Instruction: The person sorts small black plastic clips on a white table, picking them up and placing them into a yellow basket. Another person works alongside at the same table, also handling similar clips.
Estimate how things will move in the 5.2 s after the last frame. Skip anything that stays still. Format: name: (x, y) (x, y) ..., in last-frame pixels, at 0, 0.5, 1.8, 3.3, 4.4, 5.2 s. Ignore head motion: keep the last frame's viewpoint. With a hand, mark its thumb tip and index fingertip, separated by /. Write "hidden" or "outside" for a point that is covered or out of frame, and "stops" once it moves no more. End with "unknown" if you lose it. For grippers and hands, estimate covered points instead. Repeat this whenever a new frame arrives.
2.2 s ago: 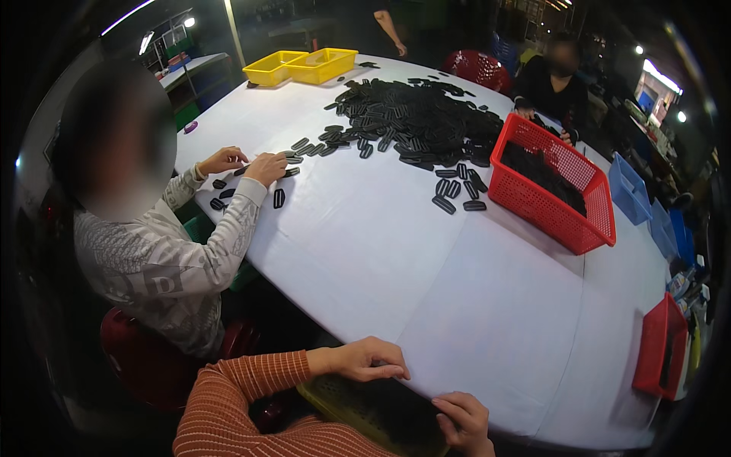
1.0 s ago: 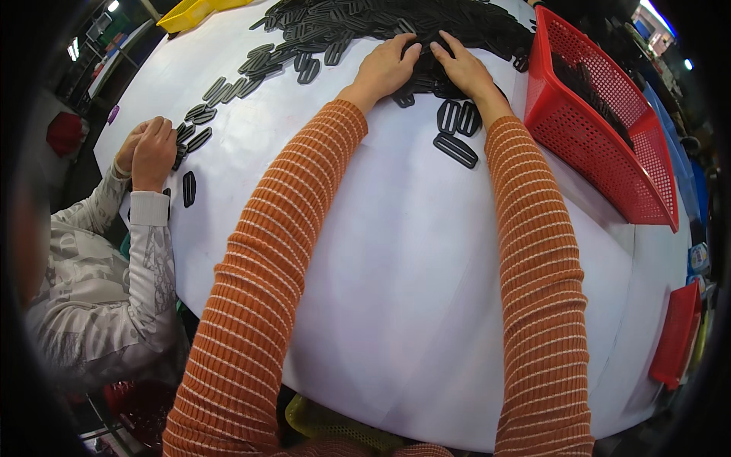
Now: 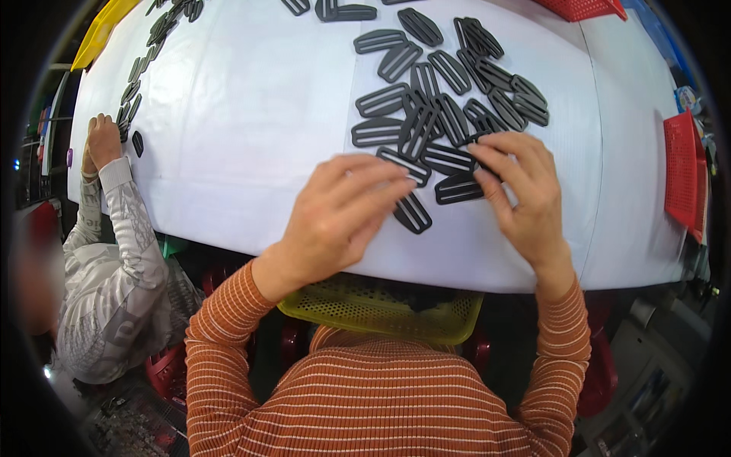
black plastic clip: (404, 167) (404, 167) (380, 166) (378, 214) stops
black plastic clip: (460, 189) (457, 200) hidden (438, 196) (408, 249) (408, 249)
black plastic clip: (379, 133) (379, 133) (379, 133) (379, 133) (358, 131) (362, 178)
black plastic clip: hidden hidden (394, 90) (394, 90) (394, 90) (391, 162)
left hand: (376, 202)/(404, 184) (383, 157)/(385, 130) (362, 177)/(367, 145) (279, 152)/(288, 134) (350, 148)/(355, 123) (366, 158)/(386, 137)
right hand: (482, 177)/(479, 147) (466, 199)/(469, 182) (402, 208)/(397, 173) (448, 231)/(444, 206) (422, 132)/(422, 109) (406, 191)/(398, 158)

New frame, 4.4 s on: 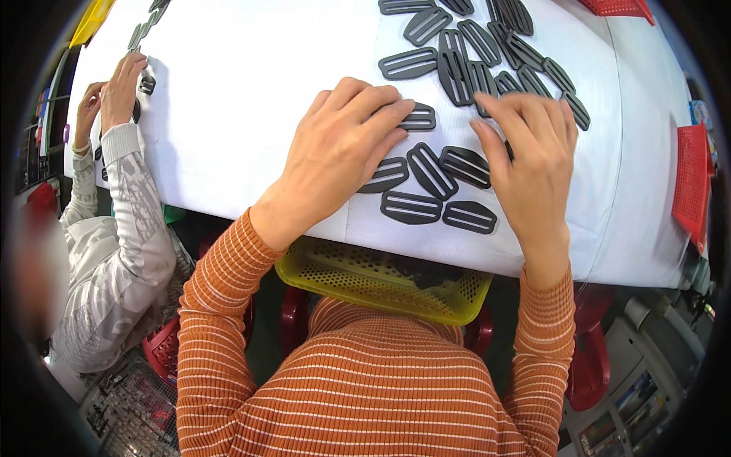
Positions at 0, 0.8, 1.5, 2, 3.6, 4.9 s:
black plastic clip: (466, 167) (466, 167) (466, 167) (466, 167) (466, 167) (481, 214)
black plastic clip: (411, 115) (372, 160) stops
black plastic clip: (409, 63) (409, 63) (409, 63) (394, 91) (362, 127) (362, 127)
black plastic clip: (455, 78) (441, 154) (443, 143) (437, 162) (444, 156) (452, 180)
left hand: (395, 133)/(407, 106) (411, 146)/(438, 125) (407, 138)/(436, 116) (388, 116)/(398, 90) (328, 142)/(336, 121) (376, 212)/(407, 195)
right hand: (478, 126)/(482, 102) (452, 186)/(449, 150) (447, 181)/(452, 144) (482, 189)/(486, 180) (480, 182)/(452, 163) (517, 251)/(507, 223)

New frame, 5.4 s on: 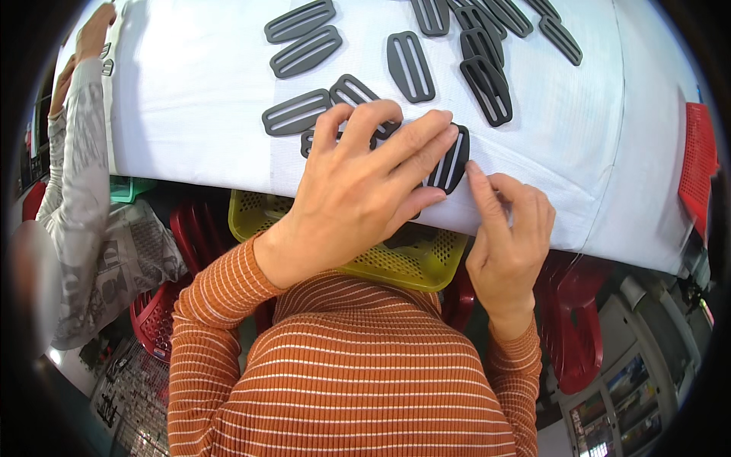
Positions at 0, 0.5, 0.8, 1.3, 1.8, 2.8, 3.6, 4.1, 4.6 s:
black plastic clip: (450, 158) (451, 159) (440, 149) (431, 145) (453, 157) (458, 179) (466, 191) (463, 185) (473, 179)
left hand: (425, 191)/(443, 135) (423, 191)/(444, 135) (415, 183)/(432, 127) (409, 171)/(425, 113) (428, 182)/(440, 115) (439, 202)/(454, 149) (449, 208)/(467, 160) (443, 207)/(478, 156) (450, 198)/(477, 149)
right hand: (488, 212)/(473, 168) (459, 224)/(458, 183) (455, 192)/(454, 146) (454, 214)/(441, 172) (478, 200)/(450, 146) (467, 161)/(562, 112) unknown

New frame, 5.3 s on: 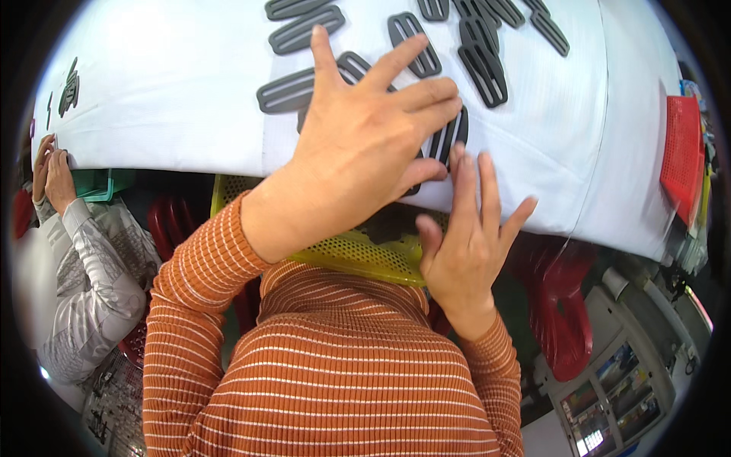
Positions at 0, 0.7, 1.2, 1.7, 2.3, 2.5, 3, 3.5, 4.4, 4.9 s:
black plastic clip: (358, 69) (358, 69) (358, 69) (377, 122) (353, 66) (322, 58) (287, 38) (287, 38) (316, 56) (338, 68)
black plastic clip: (400, 183) (400, 183) (400, 183) (400, 183) (400, 183) (400, 183) (400, 183) (400, 183) (345, 120) (358, 128)
black plastic clip: (449, 138) (442, 158) (442, 158) (442, 158) (442, 158) (442, 158) (442, 158) (400, 103) (397, 119) (410, 136)
black plastic clip: (297, 7) (297, 7) (297, 7) (297, 7) (297, 7) (297, 7) (297, 7) (297, 7) outside outside
black plastic clip: (413, 46) (413, 46) (413, 46) (413, 46) (413, 46) (413, 46) (413, 46) (413, 46) (351, 41) (362, 34)
left hand: (428, 161)/(451, 107) (271, 92)/(264, 35) (343, 136)/(349, 87) (344, 143)/(362, 90) (325, 85)/(346, 37) (301, 78)/(318, 32) (207, 47)/(213, 15) (186, 58)/(195, 29) (323, 94)/(364, 34) (299, 50)/(325, 15)
right hand: (421, 200)/(466, 149) (467, 209)/(491, 162) (394, 183)/(404, 125) (382, 197)/(385, 129) (362, 133)/(355, 60) (341, 130)/(329, 59) (439, 117)/(446, 73) (402, 147)/(400, 109) (346, 152)/(352, 106) (410, 94)/(411, 58)

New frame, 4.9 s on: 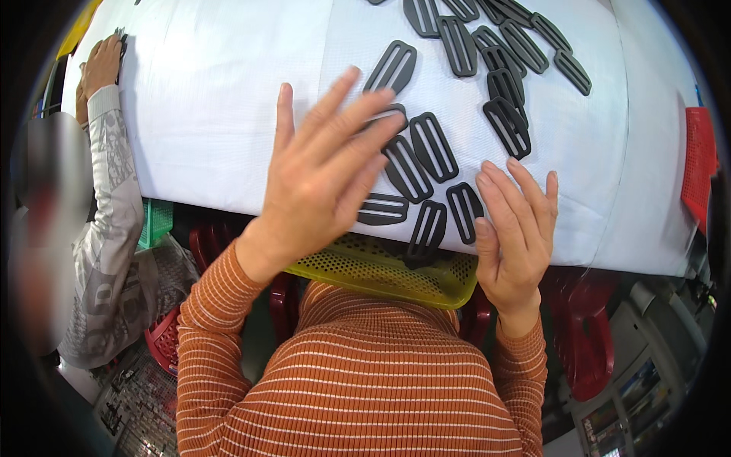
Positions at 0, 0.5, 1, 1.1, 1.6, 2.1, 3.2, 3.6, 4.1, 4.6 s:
black plastic clip: (379, 120) (370, 122) (364, 121) (366, 120) (384, 126) hidden hidden hidden hidden hidden
black plastic clip: (391, 71) (391, 71) (391, 71) (391, 71) (404, 60) hidden hidden hidden hidden hidden
black plastic clip: hidden hidden hidden hidden hidden (523, 148) (484, 203) stops
black plastic clip: hidden hidden hidden hidden hidden hidden (515, 100) (479, 136) stops
black plastic clip: hidden hidden hidden hidden hidden (505, 60) (505, 60) (496, 89) (501, 109) (501, 109)
black plastic clip: (421, 14) (421, 14) (421, 14) (421, 14) (421, 14) (421, 14) (421, 14) (431, 20) (433, 101) (433, 101)
black plastic clip: (456, 3) (456, 3) (456, 3) (456, 3) (456, 3) (456, 3) (456, 3) (456, 3) (456, 3) (464, 38)
black plastic clip: (524, 46) (524, 46) (524, 46) (524, 46) (524, 46) (524, 46) (524, 46) (524, 46) (524, 57) (517, 89)
left hand: (374, 158)/(397, 122) (393, 184)/(413, 145) (385, 178)/(408, 143) (386, 176)/(409, 141) (399, 132)/(424, 94) (438, 288)/(465, 262) (450, 114)/(498, 91) (408, 54)/(444, 27) (403, 65)/(449, 40) (407, 36)/(452, 19)
right hand: (476, 215)/(479, 176) (422, 172)/(430, 110) (425, 188)/(437, 129) (430, 192)/(442, 136) (450, 227)/(465, 169) (513, 187)/(525, 145) (499, 170)/(508, 122) (505, 122)/(508, 88) (528, 82)/(532, 65) (529, 96)/(529, 78)

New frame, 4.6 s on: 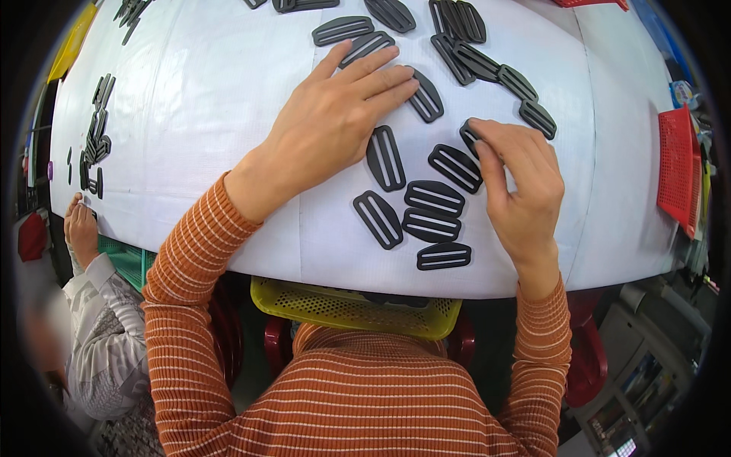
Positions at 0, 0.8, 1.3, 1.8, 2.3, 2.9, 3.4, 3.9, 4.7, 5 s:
black plastic clip: (443, 256) (443, 256) (443, 256) (443, 256) (443, 256) (441, 255) (427, 269) stops
black plastic clip: (456, 168) (456, 168) (456, 168) (456, 168) (456, 168) (456, 168) (455, 161) (442, 207) (442, 207) hidden
black plastic clip: (424, 95) (448, 123) (442, 120) (439, 118) (433, 118) (422, 101) (419, 96) (405, 141) stops
black plastic clip: (365, 48) (365, 48) (365, 48) hidden hidden hidden hidden (381, 53) (362, 112) (364, 113)
left hand: (371, 98)/(412, 77) (432, 128)/(443, 95) (427, 123)/(438, 92) (427, 116)/(437, 84) (420, 116)/(430, 86) (362, 85)/(356, 71) (378, 132)/(411, 102) (373, 78)/(375, 41) (348, 124)/(366, 86) (348, 124)/(366, 89)
right hand: (484, 150)/(485, 133) (524, 226)/(525, 178) (460, 184)/(454, 147) (451, 161)/(442, 116) (499, 183)/(498, 150) (447, 278)/(456, 256) (450, 229)/(474, 179) (484, 205)/(490, 173) (409, 182)/(402, 110) (393, 172)/(381, 107)

